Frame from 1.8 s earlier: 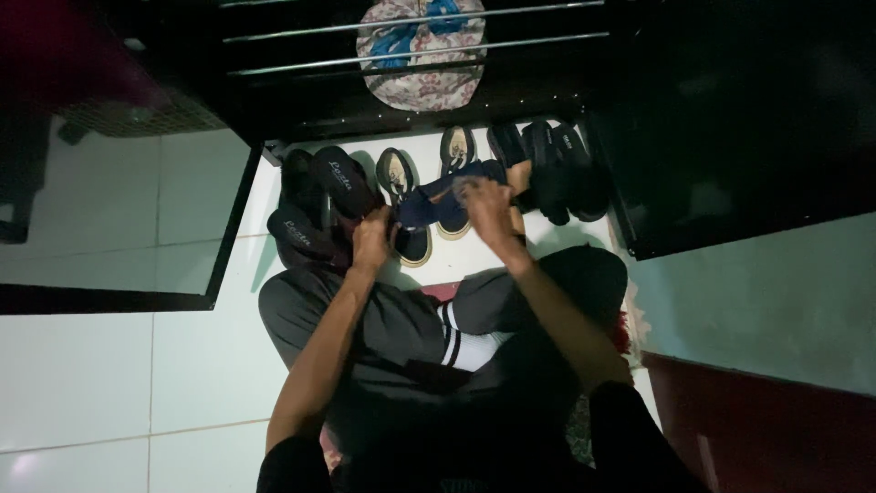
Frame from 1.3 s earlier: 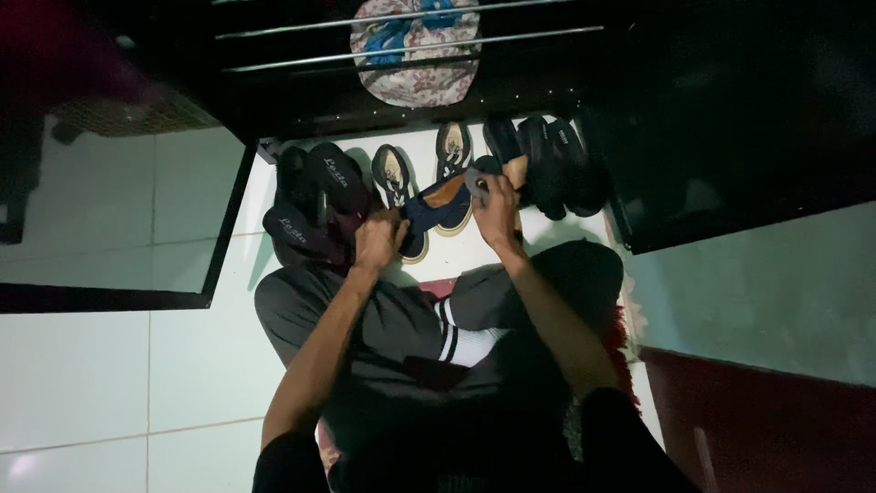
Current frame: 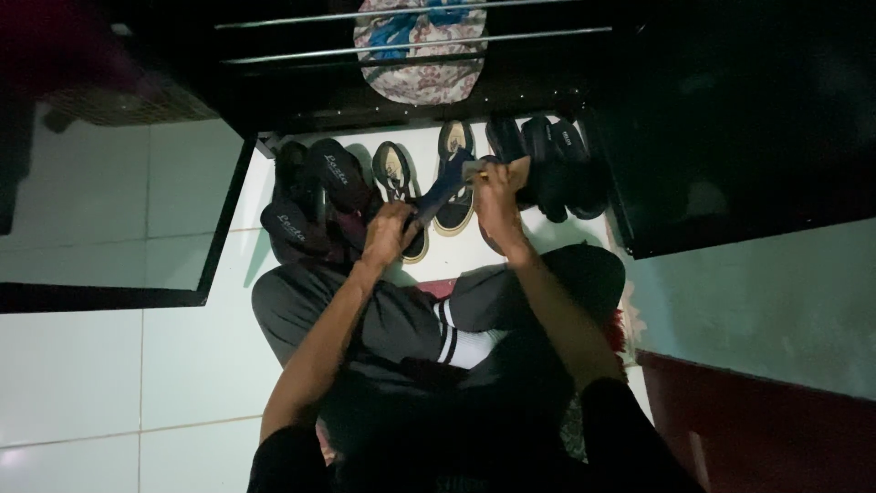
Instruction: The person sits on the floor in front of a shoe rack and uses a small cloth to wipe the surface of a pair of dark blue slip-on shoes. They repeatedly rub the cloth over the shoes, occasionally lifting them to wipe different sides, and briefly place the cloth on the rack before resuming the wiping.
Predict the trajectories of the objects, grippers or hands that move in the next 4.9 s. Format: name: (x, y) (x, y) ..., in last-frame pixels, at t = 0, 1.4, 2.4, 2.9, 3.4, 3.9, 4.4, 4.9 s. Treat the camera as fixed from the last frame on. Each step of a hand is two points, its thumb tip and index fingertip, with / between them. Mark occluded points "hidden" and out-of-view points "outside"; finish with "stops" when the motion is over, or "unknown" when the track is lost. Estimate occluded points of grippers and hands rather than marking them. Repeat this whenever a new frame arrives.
dark blue slip-on shoe: (439, 193) (440, 198) (446, 187) (444, 191) (466, 189) (460, 186) (454, 165) (438, 176)
small gray and yellow cloth: (474, 171) (461, 183) (447, 201) (488, 178) (484, 187) (491, 176) (506, 145) (461, 215)
left hand: (419, 223)/(415, 212) (413, 229)/(413, 219) (408, 224)/(409, 213) (408, 223)/(409, 213) (462, 192)/(453, 189) (468, 166)/(458, 170) (436, 159)/(436, 153) (420, 163)/(422, 158)
right hand: (469, 190)/(469, 180) (468, 202)/(458, 188) (458, 219)/(445, 201) (489, 192)/(487, 179) (483, 197)/(485, 179) (492, 179)/(496, 160) (505, 163)/(513, 134) (462, 225)/(463, 210)

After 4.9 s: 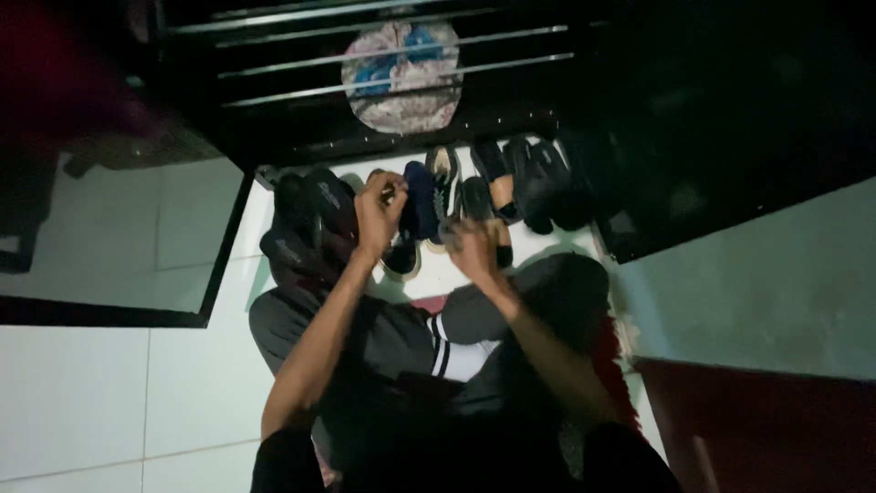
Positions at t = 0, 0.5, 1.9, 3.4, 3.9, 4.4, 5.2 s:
dark blue slip-on shoe: (420, 196) (449, 197) (405, 227) (427, 221) (419, 210) (416, 211) (412, 218)
small gray and yellow cloth: (449, 233) (487, 162) (425, 214) (468, 201) (460, 208) (467, 195) (445, 191)
left hand: (403, 185)/(405, 180) (444, 174)/(448, 166) (377, 226)/(383, 221) (387, 261)/(386, 234) (387, 228)/(380, 219) (394, 237)/(381, 218) (394, 240)/(384, 219)
right hand: (451, 242)/(450, 228) (488, 177)/(489, 150) (432, 234)/(425, 212) (467, 213)/(469, 192) (459, 220)/(458, 199) (467, 208)/(467, 188) (453, 213)/(442, 196)

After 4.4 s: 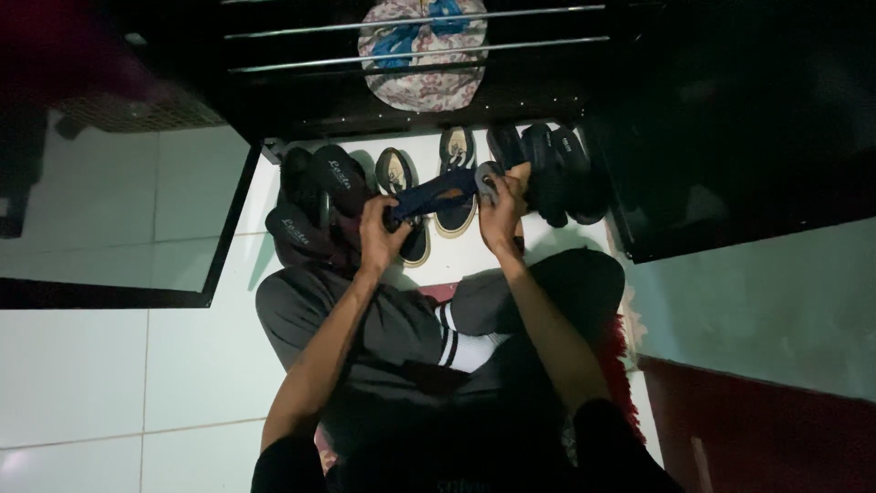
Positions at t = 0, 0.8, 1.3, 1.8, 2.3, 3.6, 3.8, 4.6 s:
small gray and yellow cloth: (486, 181) (464, 176) (409, 196) (466, 178) (418, 186) (453, 199) (409, 214) (426, 207)
right hand: (485, 195)/(486, 174) (470, 200)/(461, 181) (415, 214)/(403, 203) (469, 192)/(465, 177) (428, 205)/(412, 189) (453, 211)/(452, 191) (411, 233)/(410, 208) (427, 227)/(425, 210)

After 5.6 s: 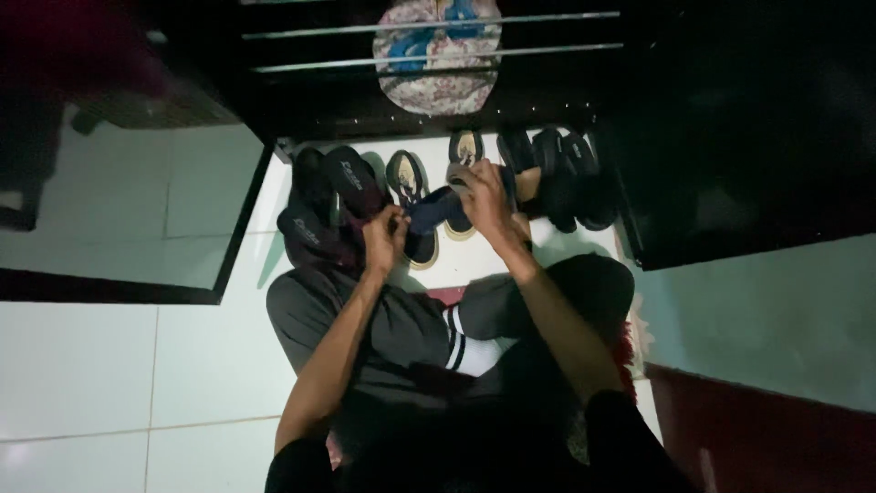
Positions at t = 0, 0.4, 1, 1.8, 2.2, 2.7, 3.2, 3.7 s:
small gray and yellow cloth: (460, 177) (476, 179) (411, 227) (408, 229) (457, 197) (443, 207) (485, 195) (433, 233)
right hand: (457, 193)/(455, 183) (478, 172)/(480, 173) (420, 244)/(409, 225) (420, 245)/(410, 225) (454, 211)/(456, 197) (450, 217)/(448, 204) (478, 204)/(482, 188) (442, 241)/(441, 217)

